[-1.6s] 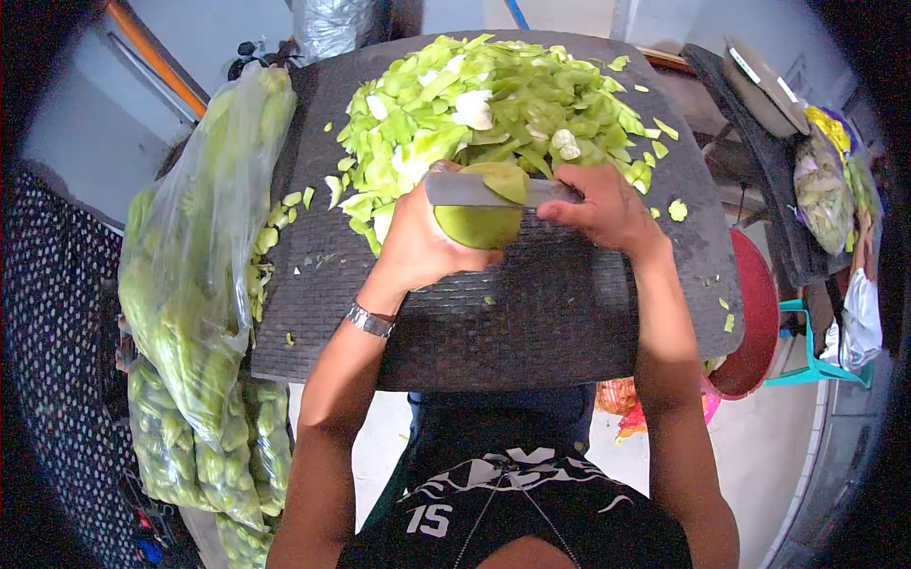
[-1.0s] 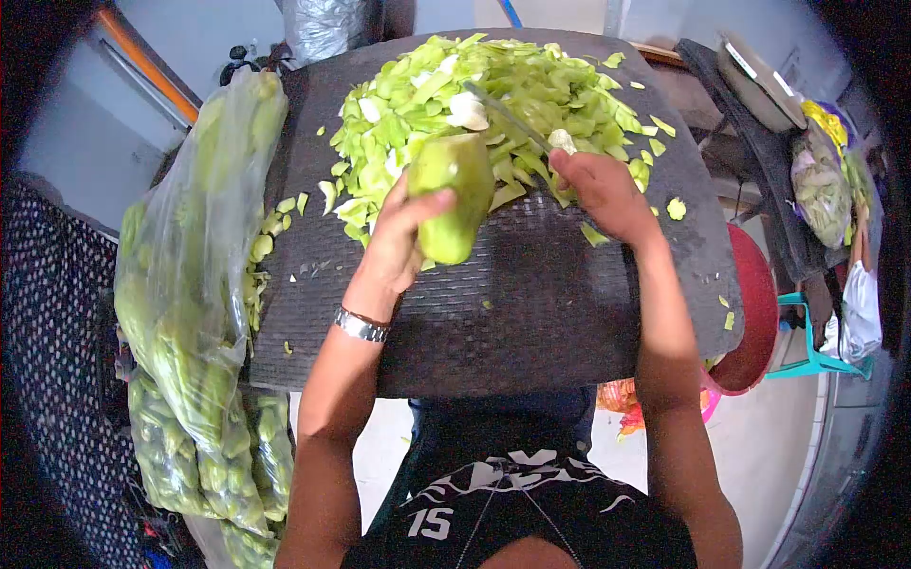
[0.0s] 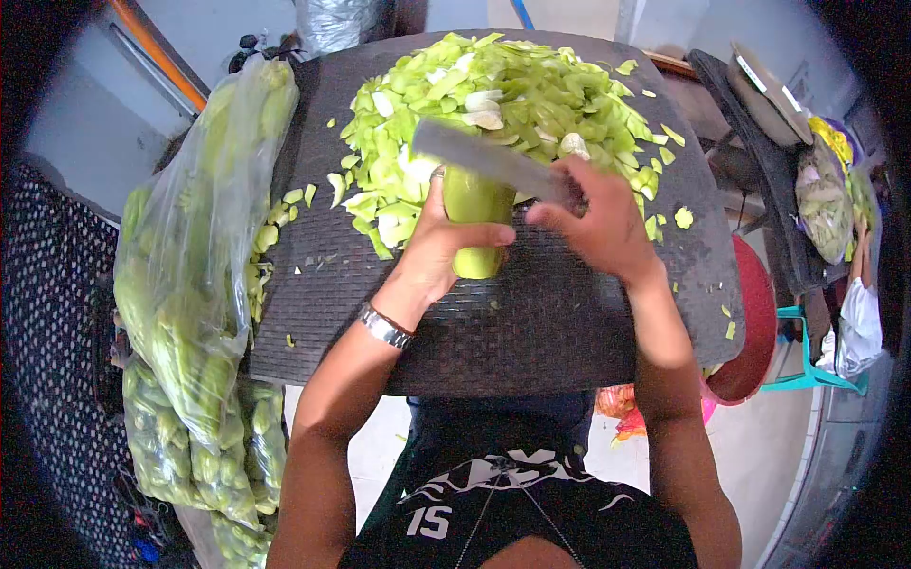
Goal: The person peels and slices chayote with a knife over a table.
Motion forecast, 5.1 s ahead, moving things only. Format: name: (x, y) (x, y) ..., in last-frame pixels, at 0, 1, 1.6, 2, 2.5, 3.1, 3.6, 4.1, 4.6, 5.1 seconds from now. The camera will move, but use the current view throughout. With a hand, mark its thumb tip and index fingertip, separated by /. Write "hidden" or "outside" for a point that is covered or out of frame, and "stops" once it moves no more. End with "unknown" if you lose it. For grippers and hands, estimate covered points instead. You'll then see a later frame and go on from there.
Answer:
green chayote: (478, 211) (488, 204) (494, 208) (467, 196) (470, 204) (492, 211) (459, 195) (456, 175) (471, 177) (471, 184)
broad-bladed kitchen knife: (495, 162) (496, 205) (537, 135) (513, 150) (476, 175) (485, 222) (446, 257) (464, 197) (455, 268) (450, 278)
left hand: (510, 234)/(480, 161) (509, 260)/(473, 154) (510, 265)/(488, 163) (484, 214)/(487, 178) (439, 164)/(477, 157) (444, 177)/(496, 179) (421, 167)/(461, 157) (433, 202)/(452, 171) (483, 239)/(449, 124) (499, 247)/(458, 125)
right hand: (524, 216)/(556, 182) (528, 229)/(565, 201) (579, 169)/(602, 196) (579, 148)/(588, 193) (498, 236)/(522, 198) (555, 218)/(534, 161) (480, 288)/(522, 229) (492, 245)/(536, 222) (493, 290)/(536, 238) (496, 306)/(534, 245)

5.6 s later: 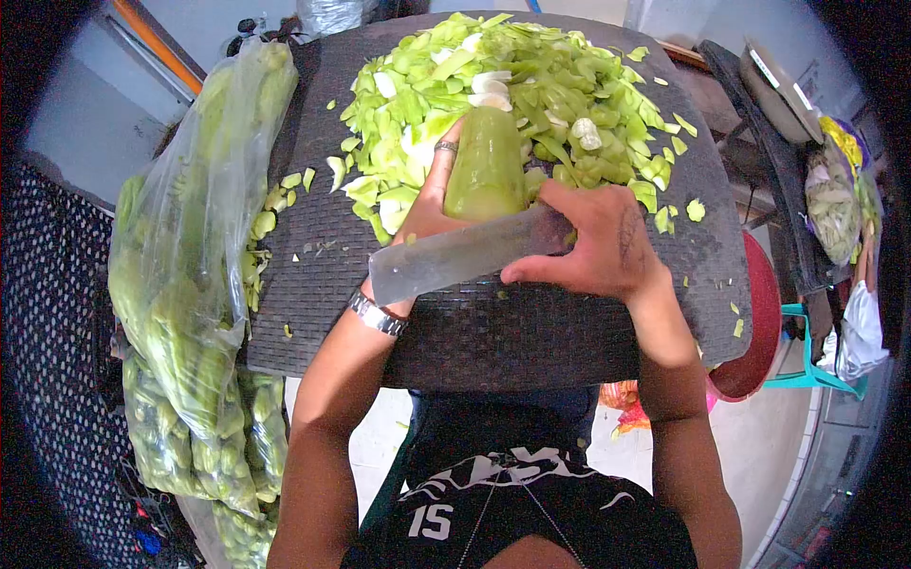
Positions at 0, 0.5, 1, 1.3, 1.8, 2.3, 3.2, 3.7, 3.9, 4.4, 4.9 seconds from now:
green chayote: (487, 168) (489, 192) (479, 189) (488, 189) (461, 177) (463, 184) (470, 191) (482, 199) (471, 186) (456, 181) (454, 186)
broad-bladed kitchen knife: (464, 253) (530, 170) (533, 155) (550, 140) (472, 199) (442, 267) (496, 196) (549, 123) (569, 119) (438, 245) (484, 194)
left hand: (514, 216)/(474, 120) (498, 250)/(481, 139) (491, 239)/(485, 140) (497, 249)/(492, 140) (412, 143)/(470, 139) (432, 142)/(476, 141) (436, 146)/(489, 150) (447, 152)/(514, 155) (435, 149)/(490, 147) (423, 145)/(466, 140) (424, 144)/(471, 149)
right hand: (505, 276)/(555, 217) (557, 199)/(597, 186) (562, 186)/(601, 175) (574, 166)/(610, 169) (511, 226)/(556, 201) (474, 293)/(526, 232) (527, 221)/(572, 196) (574, 155)/(607, 178) (596, 151)/(630, 192) (480, 268)/(525, 218) (518, 221)/(560, 196)

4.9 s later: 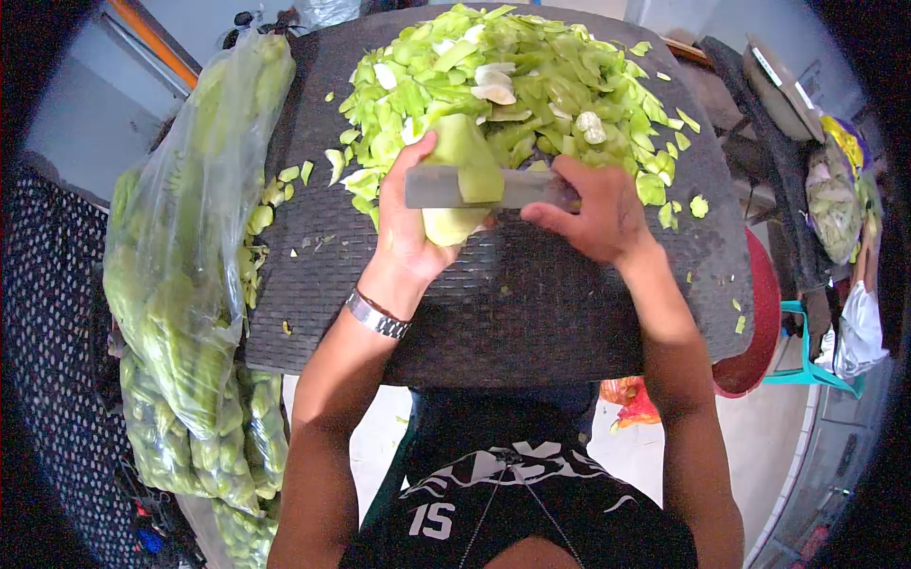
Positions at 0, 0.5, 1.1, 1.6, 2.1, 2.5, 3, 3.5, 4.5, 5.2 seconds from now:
green chayote: (458, 179) (479, 185) (468, 179) (485, 195) (460, 177) (472, 175) (480, 177) (466, 180) (480, 183) (470, 190)
broad-bladed kitchen knife: (488, 188) (543, 110) (490, 189) (480, 181) (560, 118) (443, 221) (452, 220) (539, 141) (452, 218) (506, 144)
left hand: (427, 136)/(475, 141) (450, 135)/(497, 138) (426, 130)/(484, 133) (441, 144)/(491, 142) (410, 123)/(479, 130) (443, 141)/(479, 139) (440, 144)/(481, 139) (430, 134)/(488, 142) (446, 138)/(503, 141) (428, 136)/(497, 147)
right hand: (523, 215)/(565, 190) (575, 150)/(607, 177) (528, 213)/(569, 183) (523, 210)/(558, 189) (591, 149)/(627, 182) (493, 245)/(532, 208) (500, 245)/(540, 202) (567, 166)/(600, 178) (500, 239)/(543, 209) (544, 175)/(578, 189)

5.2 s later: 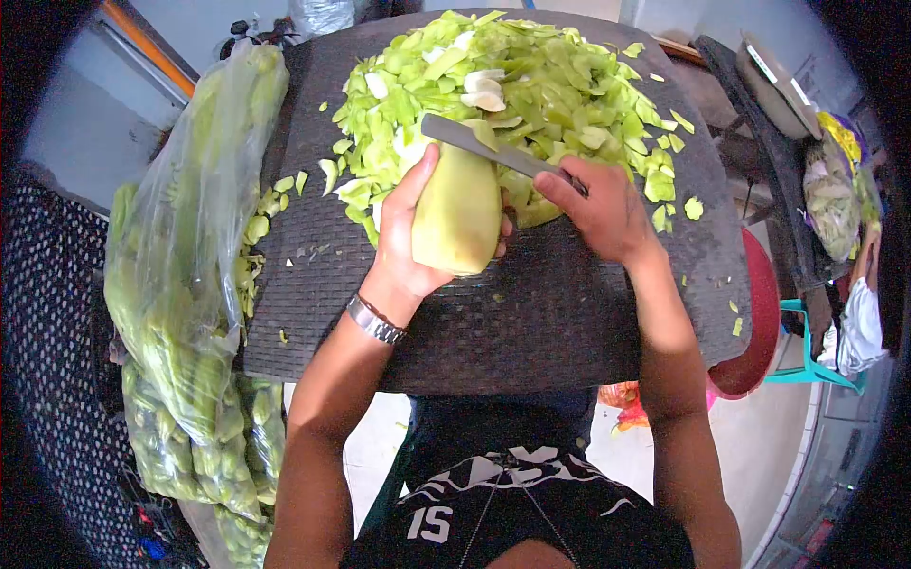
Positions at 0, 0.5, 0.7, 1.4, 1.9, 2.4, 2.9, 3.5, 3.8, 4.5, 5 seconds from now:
green chayote: (458, 199) (458, 183) (465, 192) (452, 177) (461, 185) (457, 195) (446, 179) (452, 187) (453, 185) (456, 189) (459, 191)
broad-bladed kitchen knife: (494, 152) (505, 115) (451, 157) (428, 225) (453, 209) (503, 154) (579, 117) (417, 250) (418, 254) (466, 195) (527, 129)
left hand: (416, 147)/(484, 155) (391, 139)/(459, 138) (413, 143)/(465, 144) (408, 160)/(452, 147) (430, 152)/(462, 144) (418, 148)/(471, 147) (409, 139)/(464, 137) (407, 148)/(463, 143) (410, 147)/(460, 146) (405, 140)/(467, 143) (420, 139)/(476, 143)
right hand: (532, 182)/(568, 195) (539, 174)/(559, 227) (487, 236)/(526, 229) (468, 261)/(518, 221) (487, 240)/(543, 209) (534, 185)/(579, 188) (604, 148)/(642, 186) (456, 279)/(517, 232) (461, 278)/(517, 232) (505, 224)/(550, 209) (566, 143)/(555, 236)

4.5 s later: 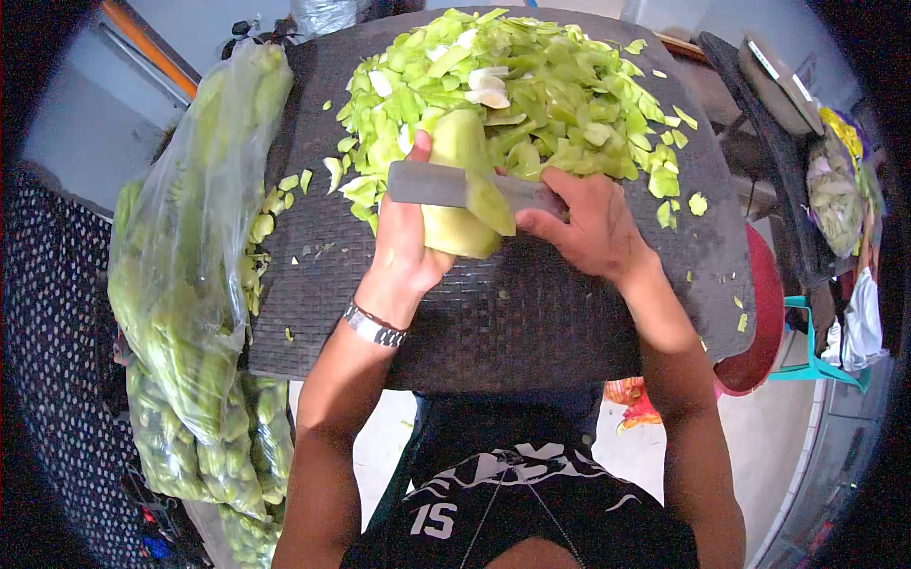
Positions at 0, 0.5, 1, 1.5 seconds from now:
broad-bladed kitchen knife: (471, 191) (531, 125) (540, 112) (458, 206)
left hand: (410, 137)/(472, 140) (425, 136)/(480, 140) (427, 137)/(479, 140) (432, 141)/(487, 147)
right hand: (511, 220)/(555, 205) (570, 139)/(560, 232) (573, 146)/(555, 213) (502, 238)/(554, 211)

